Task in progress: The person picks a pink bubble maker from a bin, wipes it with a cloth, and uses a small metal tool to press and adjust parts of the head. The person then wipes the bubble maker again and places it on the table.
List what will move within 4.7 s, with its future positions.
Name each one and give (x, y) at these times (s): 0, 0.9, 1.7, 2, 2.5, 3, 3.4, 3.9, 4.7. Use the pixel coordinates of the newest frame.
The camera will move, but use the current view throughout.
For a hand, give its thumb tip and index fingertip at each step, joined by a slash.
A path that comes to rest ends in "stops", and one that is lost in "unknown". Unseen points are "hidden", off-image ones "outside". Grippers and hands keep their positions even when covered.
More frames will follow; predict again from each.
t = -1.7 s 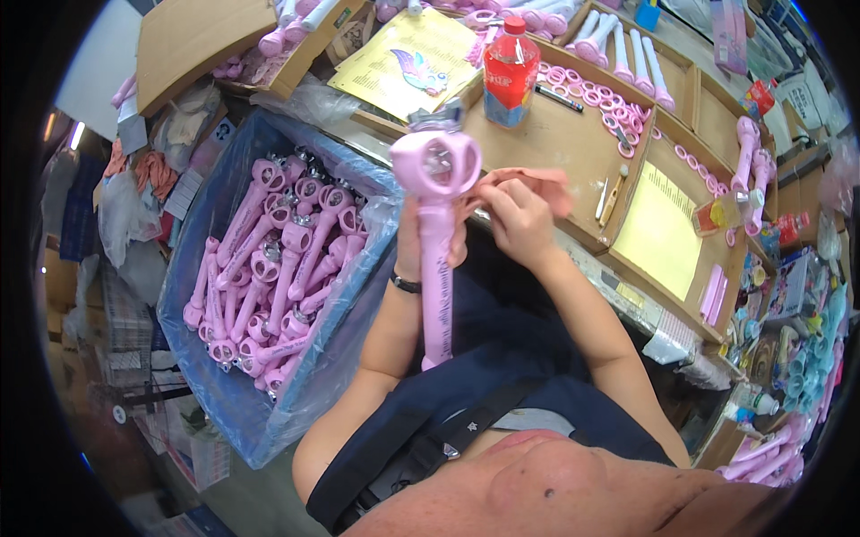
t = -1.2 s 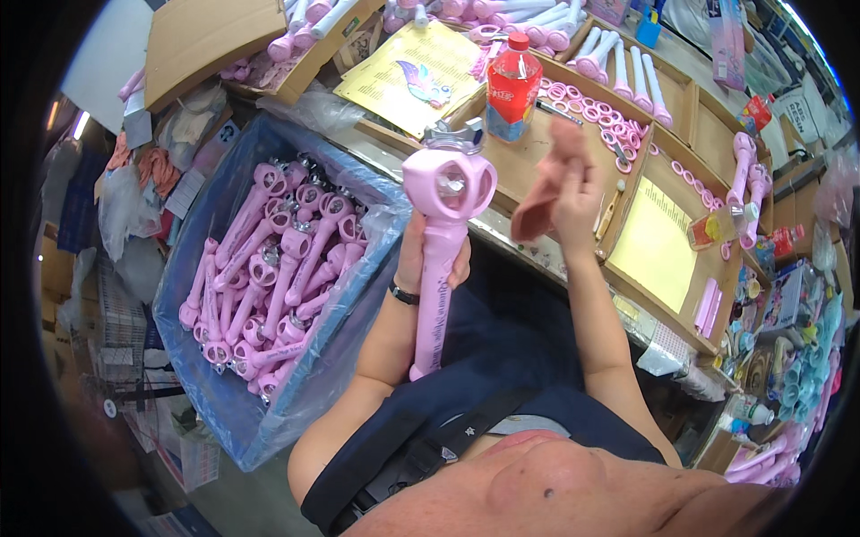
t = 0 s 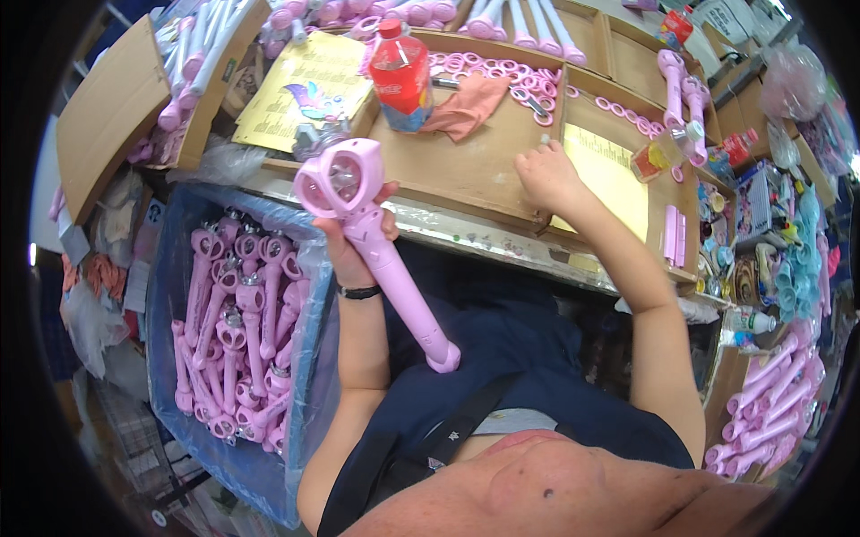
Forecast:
pink bubble wand with silver crown: (371, 242) (374, 249) (383, 247) (387, 244) (388, 230) (423, 241) (454, 268) (383, 246) (389, 237)
small white-handled metal tool: hidden (427, 230) (411, 223) (414, 217) (424, 216) (437, 219) (446, 221) (457, 224) (416, 223)
left hand: (308, 225)/(362, 173) (301, 234)/(380, 186) (307, 232)/(390, 198) (315, 227)/(395, 197) (354, 235)/(361, 195) (434, 278)/(370, 212) (463, 317)/(408, 228) (330, 238)/(390, 206) (336, 225)/(390, 201)
right hand: (526, 186)/(521, 177) (446, 240)/(438, 225) (428, 224)/(430, 217) (432, 223)/(441, 218) (432, 223)/(447, 221) (455, 239)/(458, 256) (467, 282)/(467, 275) (459, 242)/(472, 240) (430, 233)/(435, 224)

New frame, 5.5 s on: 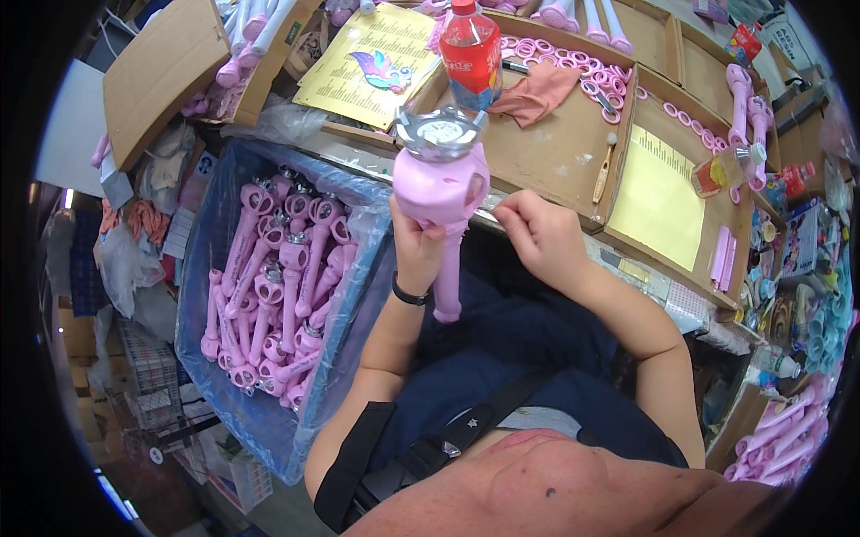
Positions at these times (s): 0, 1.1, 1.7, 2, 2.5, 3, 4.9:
pink bubble wand with silver crown: (445, 204) (472, 201) (467, 214) (482, 220) (482, 214) (457, 225) (507, 201)
small white-handled metal tool: (489, 212) hidden (506, 229) (506, 225) (504, 220) (503, 214) (530, 239)
left hand: (440, 233)/(417, 180) (472, 246)/(437, 184) (459, 244)/(437, 186) (474, 263)/(449, 192) (474, 254)/(449, 190) (418, 177)/(481, 193) (511, 231)/(451, 163)
right hand: (497, 211)/(504, 213) (508, 225)/(501, 233) (513, 235)/(515, 224) (516, 231)/(511, 248) (519, 240)/(518, 241) (509, 224)/(514, 215) (533, 223)/(539, 250)

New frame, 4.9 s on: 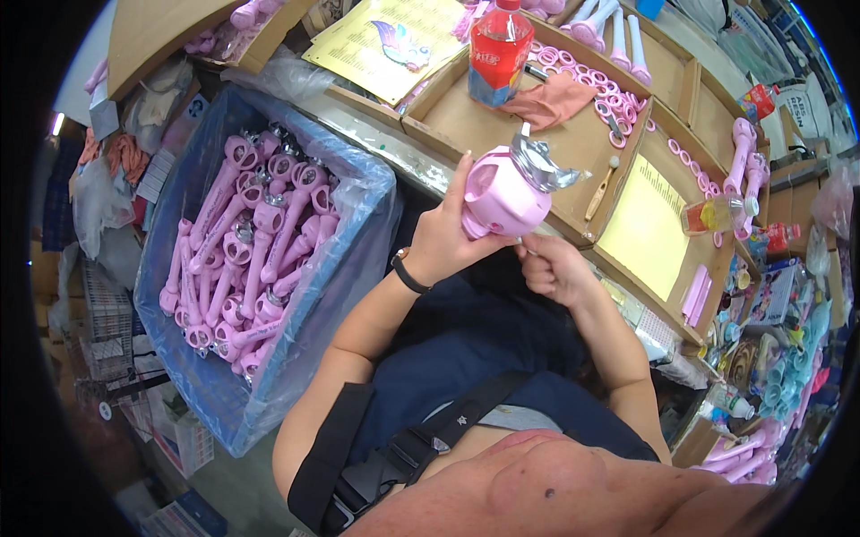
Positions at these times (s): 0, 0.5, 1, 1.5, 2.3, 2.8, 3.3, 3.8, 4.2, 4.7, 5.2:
pink bubble wand with silver crown: (508, 201) (471, 169) (455, 192) (471, 184) (469, 184) (462, 183) (465, 188) (451, 197) (447, 201) (447, 181) (450, 189)
small white-handled metal tool: (520, 243) (509, 280) (510, 295) (509, 294) (507, 298) (523, 290) (517, 297) (500, 270) (488, 190) (492, 195) (497, 209)
left hand: (506, 232)/(459, 152) (495, 197)/(489, 165) (407, 178)/(472, 129) (492, 212)/(493, 185) (486, 210)/(491, 179) (387, 148)/(412, 118) (448, 148)/(408, 115) (390, 159)/(461, 133) (387, 161)/(459, 137) (434, 199)/(442, 156) (450, 212)/(443, 167)
right hand: (526, 228)/(526, 255) (470, 282)/(502, 270) (467, 312)/(496, 295) (469, 302)/(500, 290) (473, 301)/(503, 288) (484, 306)/(508, 284) (488, 309)/(513, 286) (492, 281)/(497, 283) (494, 206)/(508, 204) (499, 201)/(497, 215) (504, 220)/(512, 213)

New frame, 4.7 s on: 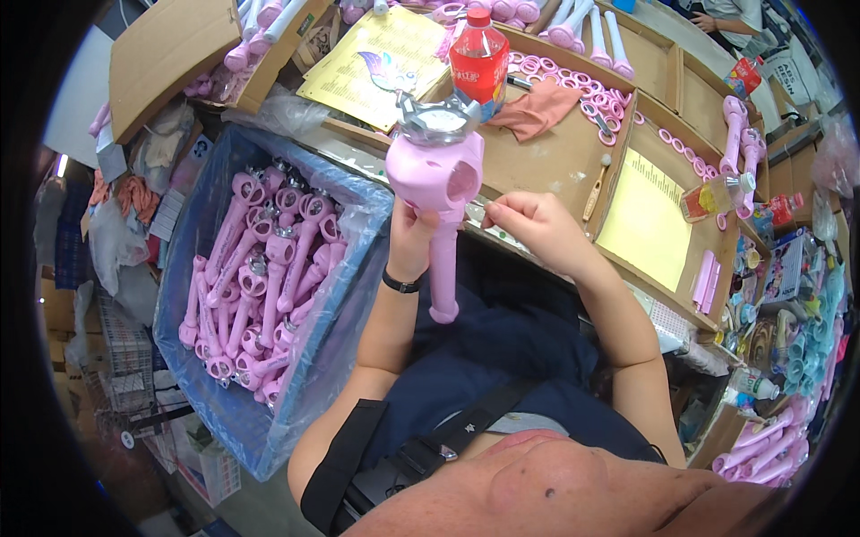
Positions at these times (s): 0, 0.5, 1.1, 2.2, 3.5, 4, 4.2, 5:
pink bubble wand with silver crown: (441, 199) (446, 206) (470, 220) (454, 220) (456, 222) (447, 223) (441, 226) (462, 209)
small white-handled metal tool: (484, 207) (490, 220) hidden (488, 228) (489, 237) (487, 215) (486, 206) (531, 139)
left hand: (429, 216)/(435, 175) (447, 228)/(438, 186) (468, 260)/(436, 180) (456, 230)/(445, 193) (459, 247)/(437, 192) (444, 210)/(445, 201) (462, 237)/(436, 203) (483, 237)/(481, 200)
right hand: (491, 212)/(492, 225) (499, 230)/(506, 222) (501, 236)/(492, 262) (498, 240)/(503, 230) (496, 250)/(502, 238) (503, 225)/(497, 209) (494, 235)/(498, 230) (497, 159)/(509, 149)

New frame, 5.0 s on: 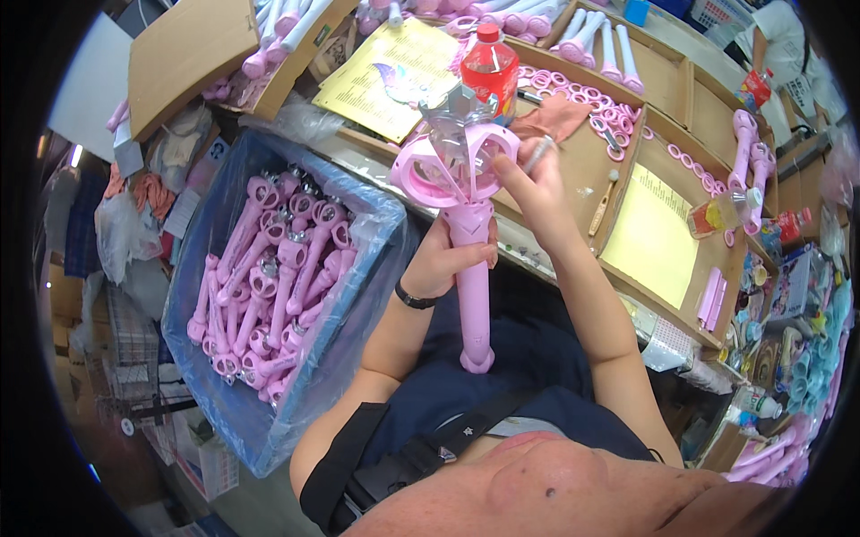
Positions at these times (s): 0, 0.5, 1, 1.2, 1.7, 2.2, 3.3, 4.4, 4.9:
pink bubble wand with silver crown: (468, 222) (441, 222) (466, 217) (463, 224) (464, 222) (463, 225) (436, 201) (403, 208) (405, 198)
small white-handled metal tool: (536, 154) (505, 301) (515, 296) (513, 305) (513, 303) (514, 309) (543, 315) (554, 230) (552, 194)
left hand: (487, 249)/(487, 213) (369, 201)/(451, 166) (481, 236)/(485, 204) (430, 208)/(475, 185) (478, 240)/(482, 199) (423, 208)/(478, 180) (360, 149)/(412, 128) (325, 157)/(364, 155) (338, 174)/(388, 154)
right hand: (502, 173)/(515, 163) (458, 325)/(489, 305) (465, 320)/(496, 304) (463, 327)/(494, 309) (464, 326)/(495, 310) (465, 331)/(495, 314) (491, 344)/(526, 315) (528, 244)/(536, 243) (486, 305)/(499, 254)

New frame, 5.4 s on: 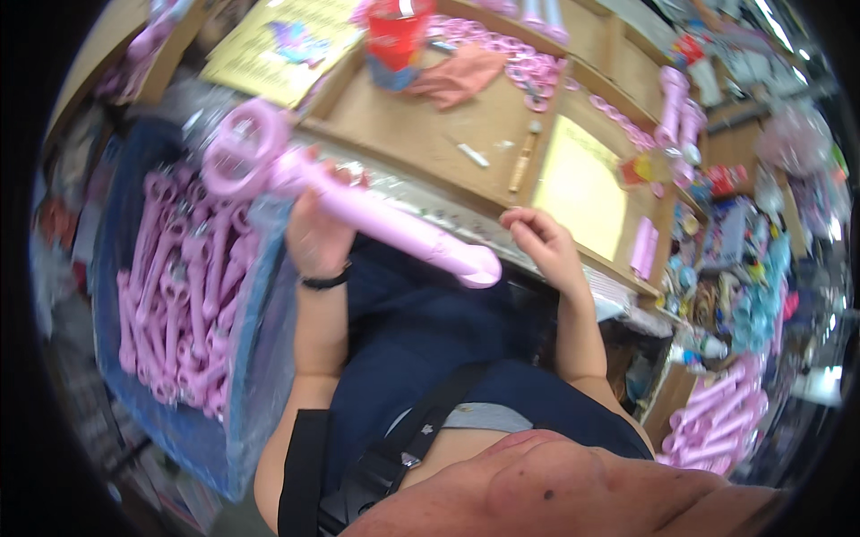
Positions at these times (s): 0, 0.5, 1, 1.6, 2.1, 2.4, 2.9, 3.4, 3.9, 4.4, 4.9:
pink bubble wand with silver crown: (343, 201) (370, 248) (372, 240) stops
left hand: (305, 193)/(313, 150) (314, 255)/(326, 221) (315, 249)/(327, 212) (318, 246)/(327, 211) (318, 247)/(330, 211) (320, 245)/(328, 212) (319, 247)/(331, 212) stops
right hand: (516, 227)/(508, 216) (550, 139)/(565, 122) (561, 129)/(564, 121) (565, 130)/(564, 125) (565, 130)/(562, 121) (565, 131)/(562, 124) (571, 134)/(567, 123) (570, 136)/(567, 127) (568, 132)/(568, 130) (568, 123)/(570, 120) (564, 117)/(562, 118)

